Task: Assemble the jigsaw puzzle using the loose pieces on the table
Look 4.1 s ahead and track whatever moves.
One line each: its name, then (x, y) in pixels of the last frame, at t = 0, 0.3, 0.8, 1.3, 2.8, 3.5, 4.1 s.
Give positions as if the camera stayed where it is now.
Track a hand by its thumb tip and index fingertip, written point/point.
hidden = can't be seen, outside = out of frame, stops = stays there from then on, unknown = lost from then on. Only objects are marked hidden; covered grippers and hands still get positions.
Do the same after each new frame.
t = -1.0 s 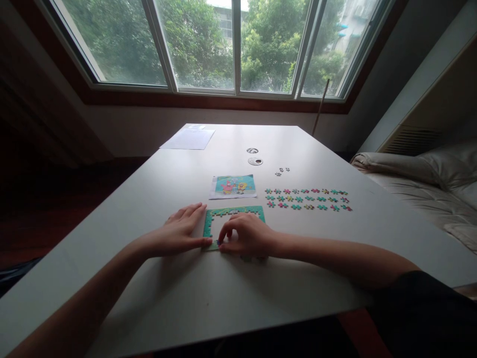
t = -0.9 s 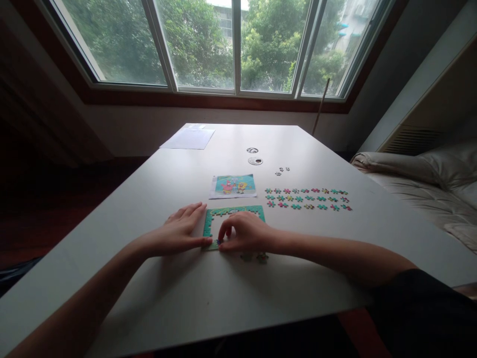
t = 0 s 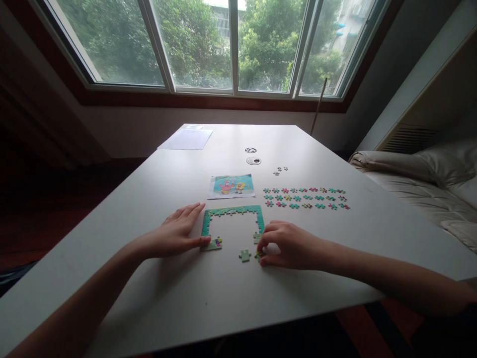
green and yellow edge puzzle piece: (260, 256) (260, 252) (226, 244) stops
light green edge puzzle piece: (244, 256) (244, 256) hidden hidden (249, 259) (252, 245) (255, 240)
right hand: (263, 264)/(259, 257) (262, 259)/(260, 252) (229, 249)/(229, 242) (227, 251)/(227, 242) (254, 268)/(251, 254) (255, 253)/(255, 243) (263, 245)/(261, 236)

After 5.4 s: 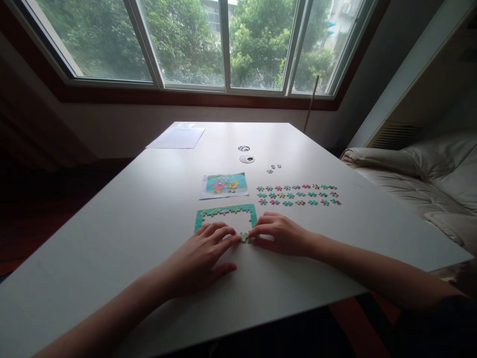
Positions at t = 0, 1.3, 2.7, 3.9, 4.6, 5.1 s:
green puzzle piece with black patch: (270, 171) (270, 171) (270, 173) (250, 223) (240, 234) (237, 239)
left hand: (235, 265)/(243, 242) (208, 237)/(210, 207) (205, 227)/(209, 206) (217, 237)/(220, 220) (236, 238)/(238, 232) (233, 243)/(236, 237)
right hand: (253, 243)/(249, 241) (257, 238)/(255, 240) (273, 175)/(272, 174) (256, 223)/(255, 220) (247, 238)/(248, 233) (255, 241)/(253, 242)

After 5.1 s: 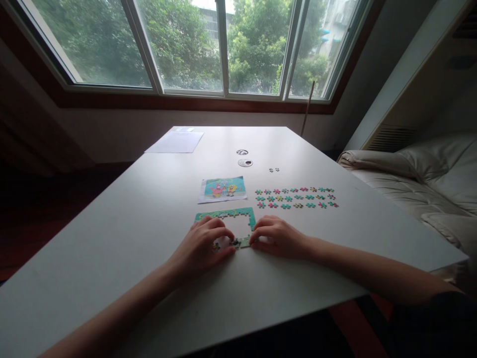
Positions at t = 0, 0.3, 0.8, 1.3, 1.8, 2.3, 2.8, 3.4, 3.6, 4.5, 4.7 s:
green patterned edge puzzle piece: (277, 170) (277, 170) (277, 170) (277, 170) (277, 170) (277, 170) (277, 168) (239, 213) (232, 224) (220, 227) (216, 229)
left hand: (232, 247)/(234, 241) (232, 246)/(234, 242) (220, 250)/(224, 233) (202, 250)/(210, 216) (201, 250)/(210, 216) (201, 242)/(210, 214) (201, 240)/(210, 216) (223, 233)/(223, 236) (228, 230)/(227, 234) (218, 225)/(216, 230) (215, 227)/(214, 231)
right hand: (254, 245)/(251, 246) (254, 245)/(251, 246) (255, 244)/(253, 245) (256, 244)/(253, 245) (256, 240)/(254, 241) (283, 171)/(280, 171) (277, 170)/(276, 169) (241, 218)/(240, 213) (235, 231)/(238, 226) (276, 171)/(274, 169) (273, 171)/(272, 166)

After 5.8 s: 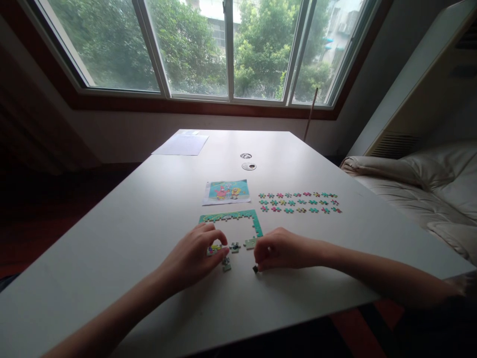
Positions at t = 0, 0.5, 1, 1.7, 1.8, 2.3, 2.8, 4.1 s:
green puzzle piece with black patch: (236, 248) (236, 248) (238, 253) (238, 264) (238, 264) (238, 263) (238, 263) (244, 265)
green patterned edge puzzle piece: (226, 264) (226, 264) (226, 264) (231, 263) (231, 263) (231, 263) (231, 263) (236, 265)
left hand: (226, 249)/(225, 249) (225, 247)/(229, 247) (224, 260)/(222, 258) (215, 279)/(232, 272) (214, 279)/(233, 272) (213, 280)/(234, 271) (215, 284)/(234, 267) (216, 289)/(240, 270)
right hand: (260, 271)/(256, 265) (257, 250)/(254, 252) (239, 260)/(237, 251) (240, 273)/(239, 263) (239, 273)/(238, 263) (239, 272)/(239, 262) (239, 273)/(239, 262) (262, 271)/(259, 260)

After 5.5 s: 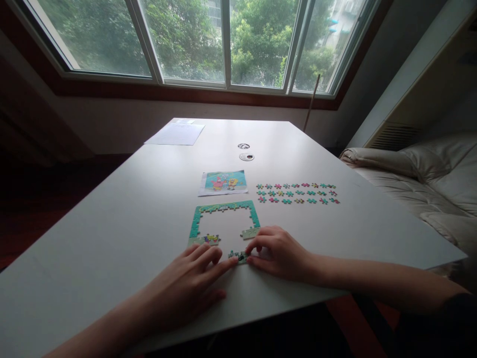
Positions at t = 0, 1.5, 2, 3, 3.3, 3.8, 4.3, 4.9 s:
green puzzle piece with black patch: (241, 258) (241, 258) (241, 258) (238, 258) (238, 255) (233, 242) (233, 244) (231, 240)
green patterned edge puzzle piece: (233, 257) (233, 257) (233, 257) (233, 257) (231, 255) (227, 242) (227, 244) (225, 240)
green and black edge puzzle piece: (247, 256) (248, 255) (248, 255) (245, 257) (244, 254) (240, 241) (240, 243) (238, 239)
left hand: (218, 284)/(238, 263) (214, 284)/(235, 266) (213, 284)/(236, 266) (225, 260)/(228, 257) (225, 257)/(227, 255) (221, 244)/(223, 241) (214, 248)/(220, 245) (215, 242)/(221, 241)
right hand: (250, 260)/(247, 257) (256, 259)/(252, 253) (255, 259)/(252, 253) (251, 261)/(250, 254) (250, 259)/(248, 251) (244, 246)/(243, 239) (245, 248)/(244, 240) (244, 244)/(243, 237)

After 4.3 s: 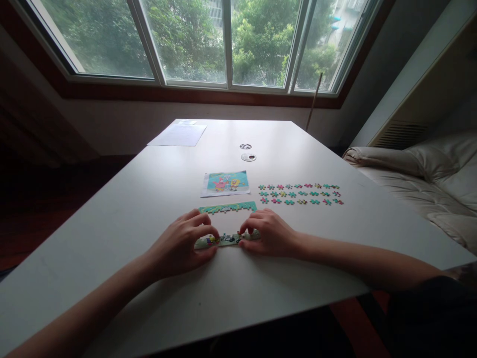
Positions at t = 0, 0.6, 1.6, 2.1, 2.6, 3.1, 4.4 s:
left hand: (211, 243)/(218, 240) (213, 237)/(218, 237) (216, 241)/(226, 241) (199, 228)/(206, 209) (196, 237)/(204, 209) (197, 238)/(204, 207) (219, 275)/(235, 247)
right hand: (242, 243)/(241, 236) (241, 239)/(240, 233) (241, 232)/(238, 232) (253, 219)/(247, 214) (257, 224)/(252, 209) (249, 257)/(238, 239) (250, 252)/(241, 241)

